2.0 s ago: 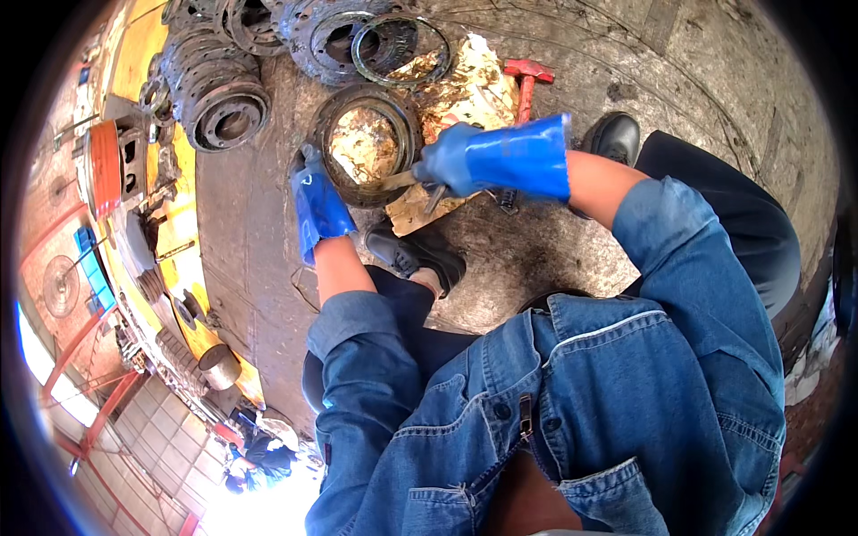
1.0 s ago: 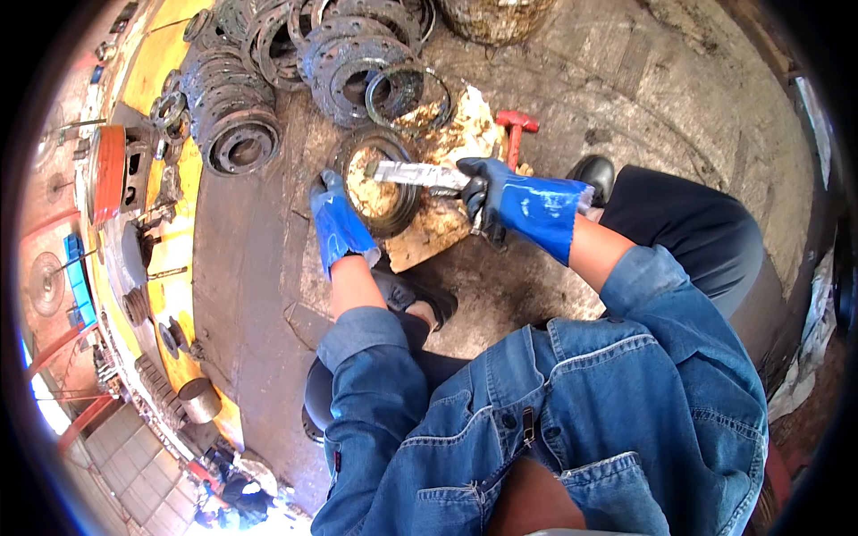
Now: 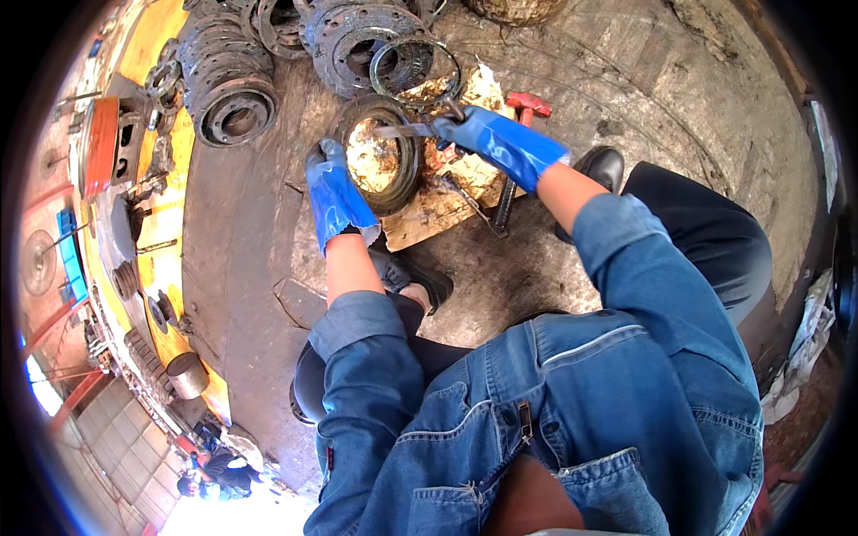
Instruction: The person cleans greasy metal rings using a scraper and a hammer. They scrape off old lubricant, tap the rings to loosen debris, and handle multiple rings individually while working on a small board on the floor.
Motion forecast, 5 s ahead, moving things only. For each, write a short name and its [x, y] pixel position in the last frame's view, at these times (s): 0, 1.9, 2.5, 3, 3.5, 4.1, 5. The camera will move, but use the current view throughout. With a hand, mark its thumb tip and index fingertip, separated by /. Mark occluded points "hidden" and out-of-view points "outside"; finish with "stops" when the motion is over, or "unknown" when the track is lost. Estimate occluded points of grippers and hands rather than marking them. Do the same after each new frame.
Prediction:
flat metal scraper with bolt handle: [416, 130] [408, 99] [394, 192] [461, 173] [450, 193] [449, 191] [438, 117]
right hand: [433, 129]/[449, 139] [426, 78]/[436, 98] [423, 215]/[426, 194] [481, 171]/[489, 185] [466, 193]/[477, 206] [465, 193]/[478, 209] [493, 97]/[485, 102]

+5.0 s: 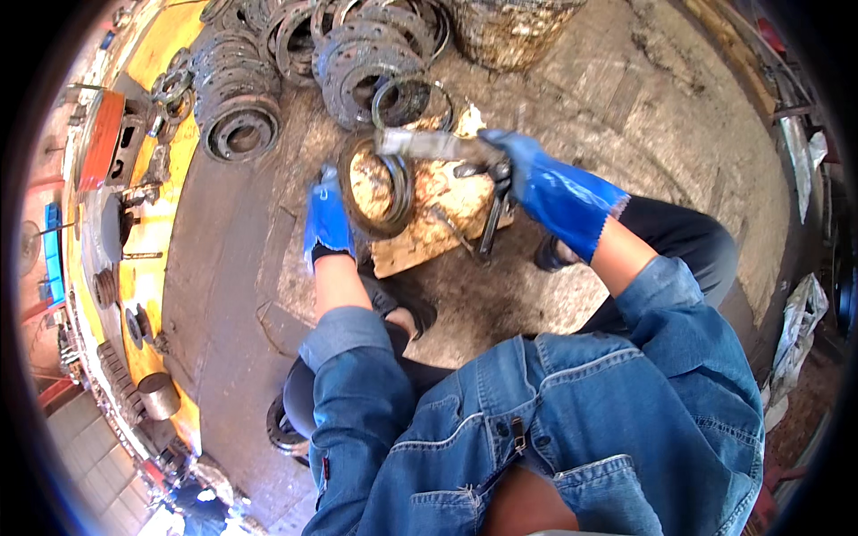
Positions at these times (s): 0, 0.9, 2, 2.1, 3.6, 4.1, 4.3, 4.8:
flat metal scraper with bolt handle: [436, 146] [459, 177] [423, 121] [421, 121] [392, 143] [381, 143] [369, 162] [406, 211]
left hand: [329, 161]/[342, 164] [323, 170]/[334, 171] [325, 164]/[332, 173] [323, 166]/[332, 174] [306, 167]/[325, 175] [320, 163]/[335, 175] [312, 171]/[328, 175] [348, 170]/[320, 161]
right hand: [485, 130]/[477, 135] [481, 162]/[481, 172] [437, 103]/[431, 106] [434, 103]/[426, 104] [415, 143]/[429, 155] [399, 135]/[416, 152] [390, 161]/[405, 175] [440, 224]/[450, 230]

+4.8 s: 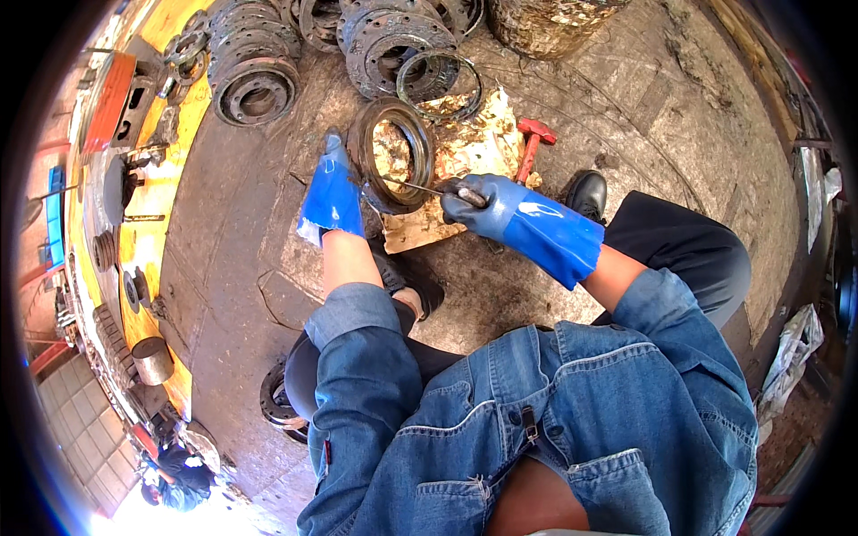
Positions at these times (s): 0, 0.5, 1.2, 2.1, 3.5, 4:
thick greasy metal ring: [391, 155] [393, 154] [399, 150] [401, 155] [419, 167] [403, 180]
flat metal scraper with bolt handle: [426, 189] outside [482, 173] [455, 154] [578, 43] [514, 45]
left hand: [370, 142]/[339, 130] [368, 129]/[372, 127] [383, 118]/[379, 114] [380, 117]/[369, 117] [425, 154]/[404, 151] [439, 177]/[427, 170]
right hand: [461, 206]/[471, 214] [597, 8]/outside [477, 182]/[461, 165] [488, 161]/[483, 159] [606, 61]/[604, 52] [584, 79]/[570, 84]

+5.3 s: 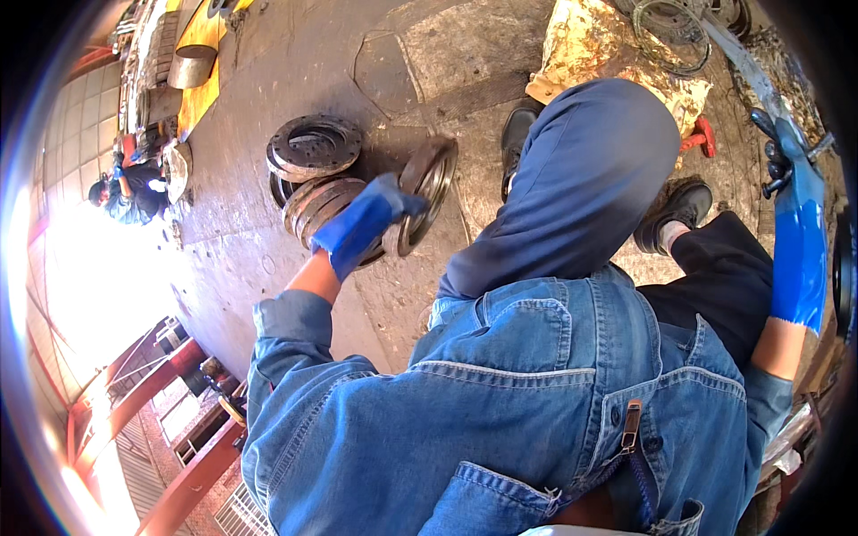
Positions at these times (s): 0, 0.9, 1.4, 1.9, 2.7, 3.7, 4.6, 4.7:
thick greasy metal ring: [421, 196] [392, 240] [389, 239] [389, 239] hidden hidden hidden hidden
thin greasy metal ring: [670, 36] [670, 36] [670, 36] [670, 36] [671, 33] outside [627, 9] [638, 14]
flat metal scraper with bolt handle: [748, 74] [755, 54] [765, 64] hidden hidden hidden [756, 60] [768, 65]
left hand: [427, 202]/[419, 191] [385, 256]/[373, 241] [377, 245]/[355, 216] [349, 203]/[323, 176] [715, 61]/[714, 58] unknown
right hand: [803, 127]/[796, 122] [792, 116]/[787, 117] [790, 104]/[784, 106] unknown

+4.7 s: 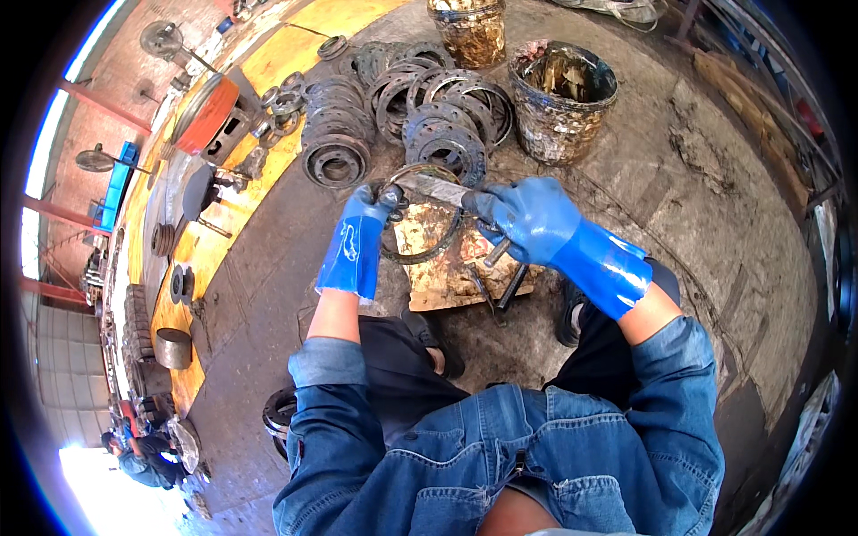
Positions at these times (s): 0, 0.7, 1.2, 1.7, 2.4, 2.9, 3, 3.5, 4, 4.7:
thin greasy metal ring: [420, 213] [396, 201] [387, 186] [374, 167] [373, 146] [364, 156] [363, 158] [369, 155] [349, 147] [379, 152]
flat metal scraper with bolt handle: [445, 193] [475, 167] [485, 168] [482, 186] [445, 232] [529, 127] [556, 100] [581, 131] [456, 182] [474, 141]
left hand: [395, 189]/[394, 189] [357, 174]/[368, 180] [338, 182]/[342, 181] [316, 176]/[325, 188] [325, 167]/[328, 181] [310, 169]/[326, 154] [320, 165]/[336, 147] [315, 164]/[330, 158] [294, 163]/[314, 137] [314, 165]/[333, 147]
right hand: [498, 226]/[471, 195] [514, 166]/[527, 181] [523, 161]/[525, 166] [518, 172]/[516, 181] [493, 229]/[495, 239] [561, 132]/[550, 142] [579, 113]/[580, 121] [578, 151]/[585, 144] [514, 186]/[509, 197] [529, 156]/[514, 162]

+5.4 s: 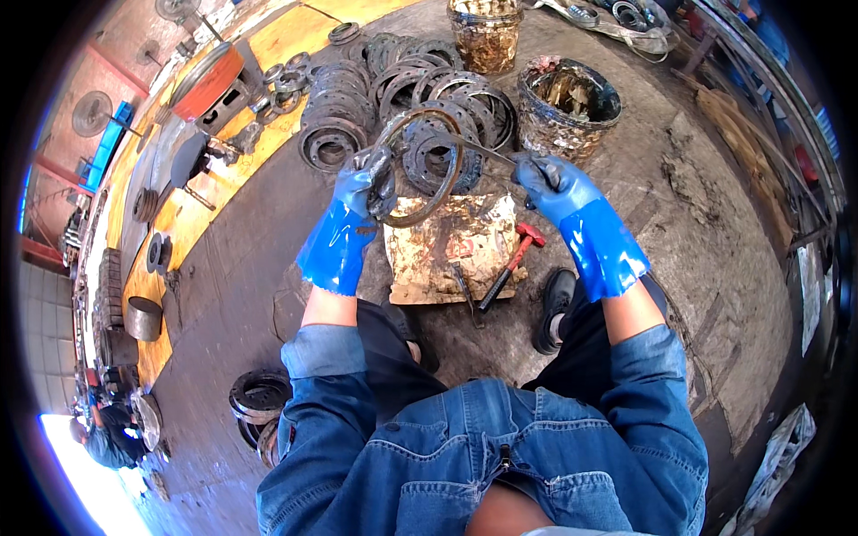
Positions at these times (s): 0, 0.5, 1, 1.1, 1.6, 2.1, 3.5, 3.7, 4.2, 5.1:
thin greasy metal ring: [416, 167] [402, 159] [392, 139] [380, 140] [377, 133] [397, 138] [422, 166] [427, 175] [410, 181] [430, 159]
flat metal scraper with bolt handle: [493, 153] [450, 216] [458, 195] [454, 204] [446, 212] [419, 197] [502, 136] [488, 141] [497, 123] [489, 169]
left hand: [371, 168]/[384, 162] [374, 150]/[381, 144] [328, 148]/[348, 126] [321, 145]/[345, 126] [311, 144]/[338, 124] [338, 138]/[363, 119] [405, 160]/[403, 151] [416, 164]/[418, 159] [421, 169]/[418, 163] [408, 154]/[413, 146]
right hand: [518, 173]/[514, 167] [490, 209]/[470, 222] [510, 202]/[491, 209] [512, 206]/[498, 209] [500, 217]/[479, 222] [477, 210]/[448, 220] [547, 141]/[537, 144] [533, 149]/[524, 153] [552, 135]/[539, 132] [537, 172]/[528, 179]

